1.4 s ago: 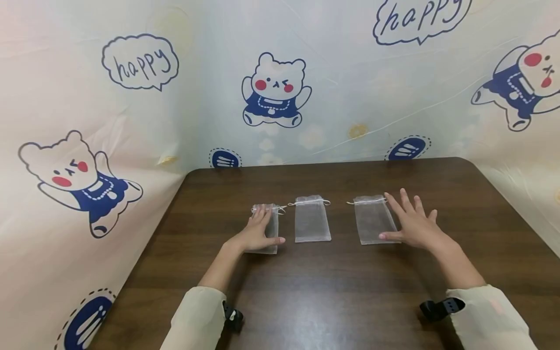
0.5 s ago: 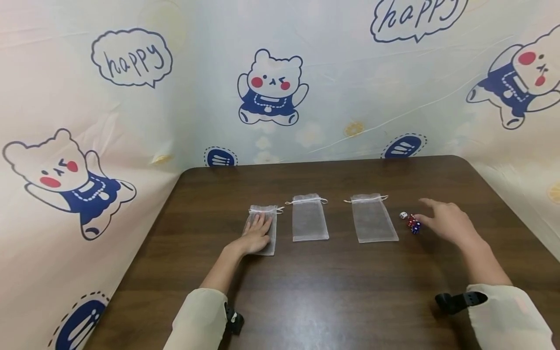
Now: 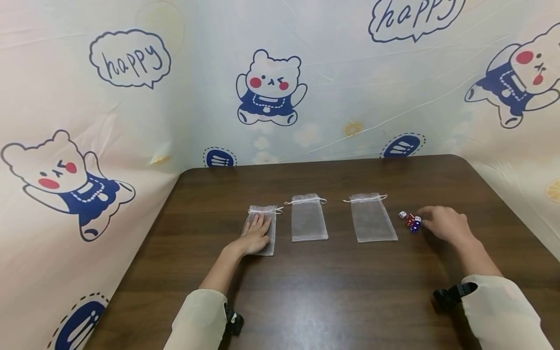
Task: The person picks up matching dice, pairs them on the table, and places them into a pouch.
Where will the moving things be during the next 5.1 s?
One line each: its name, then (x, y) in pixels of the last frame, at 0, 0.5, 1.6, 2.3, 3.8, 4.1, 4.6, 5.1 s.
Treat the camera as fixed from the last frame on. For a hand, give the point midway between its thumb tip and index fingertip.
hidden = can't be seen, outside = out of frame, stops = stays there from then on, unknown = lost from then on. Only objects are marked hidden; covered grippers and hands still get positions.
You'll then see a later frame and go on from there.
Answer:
white die: (417, 219) (422, 214) (342, 250) stops
white die: (403, 215) (403, 215) (403, 215) (403, 215) (399, 210) (385, 207) (348, 218) (332, 237)
right hand: (413, 218) (414, 215) (336, 249) (342, 240) (393, 210) (379, 209) (342, 220) (325, 238)

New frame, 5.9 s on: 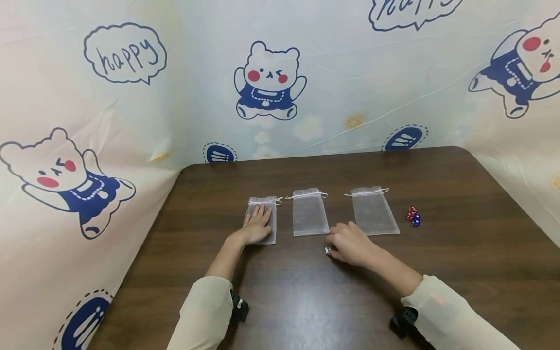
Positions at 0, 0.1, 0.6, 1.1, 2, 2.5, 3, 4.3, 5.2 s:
sheer white drawstring pouch: (263, 221) (263, 221) (263, 221) (263, 221) (265, 214) (274, 204) (308, 197) (326, 208) (332, 200)
left hand: (262, 217) (262, 217) (261, 218) (262, 218) (260, 210) (265, 201) (294, 203) (321, 218) (302, 191)
right hand: (322, 251) (322, 251) (320, 252) (327, 241) (349, 222) (351, 219) (338, 210) (331, 201) (340, 193)

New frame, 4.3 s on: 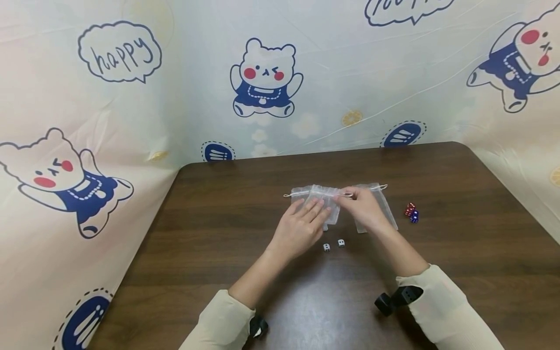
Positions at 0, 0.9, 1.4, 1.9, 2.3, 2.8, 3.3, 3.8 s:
left hand: (318, 216) (298, 189) (302, 201) (303, 207) (304, 209) (302, 206) (297, 201) (296, 200)
right hand: (328, 198) (336, 190) (328, 201) (324, 204) (325, 204) (325, 207) (329, 215) (334, 232)

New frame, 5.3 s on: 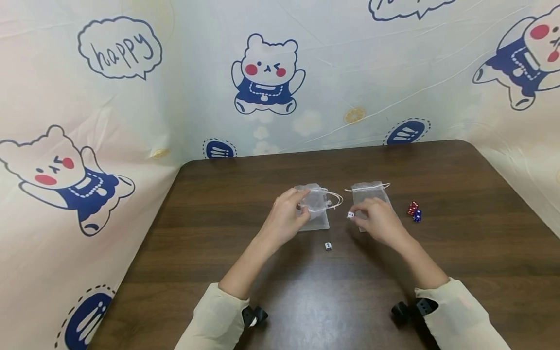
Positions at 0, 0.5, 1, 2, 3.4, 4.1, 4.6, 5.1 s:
sheer white drawstring pouch: (316, 202) (317, 204) (318, 206) (324, 211) (316, 204) stops
white die: (351, 215) (360, 188) (362, 181) (333, 196) (311, 221) stops
white die: (328, 245) (328, 245) (328, 245) (328, 245) (328, 245) (328, 246) (327, 243) (335, 225)
right hand: (344, 217) (355, 192) (357, 183) (327, 198) (323, 222) (321, 242) (320, 243) (328, 226)

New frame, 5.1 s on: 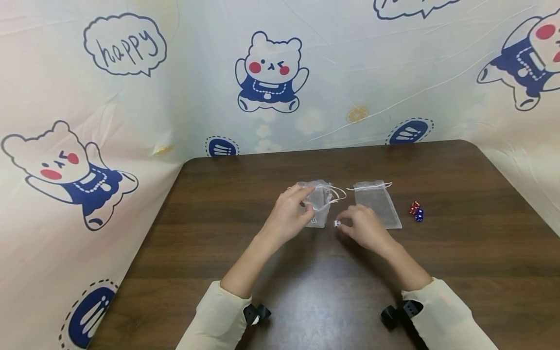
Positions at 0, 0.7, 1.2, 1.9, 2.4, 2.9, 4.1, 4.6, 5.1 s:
sheer white drawstring pouch: (318, 203) (319, 204) (321, 206) (325, 208) (326, 210) (325, 211) (328, 212) stops
white die: (337, 224) (354, 193) (365, 182) (354, 180) (334, 190) hidden hidden hidden hidden
left hand: (304, 197) (305, 198) (306, 199) (312, 201) (313, 201) (312, 201) (315, 201) (314, 202) (305, 195)
right hand: (330, 224) (348, 195) (361, 184) (350, 181) (330, 191) (329, 192) (344, 198) (348, 196) (349, 195)

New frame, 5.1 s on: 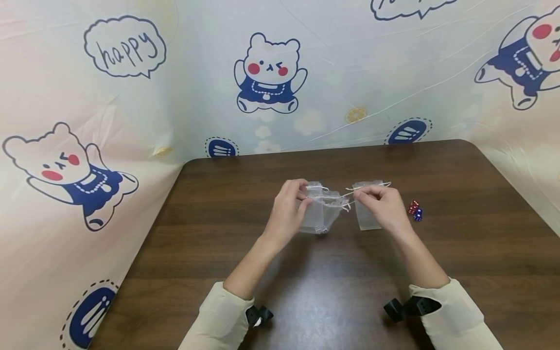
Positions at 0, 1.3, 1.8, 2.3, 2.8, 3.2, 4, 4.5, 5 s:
sheer white drawstring pouch: (327, 212) (335, 201) (332, 201) (329, 204) (328, 202) (319, 200) (263, 203) (262, 202) (266, 199)
left hand: (303, 195) (289, 196) (285, 196) (280, 196) (278, 197) (269, 196) (216, 205) (221, 205) (240, 205)
right hand: (347, 195) (369, 183) (375, 183) (376, 183) (376, 181) (365, 180) (298, 175) (294, 178) (283, 194)

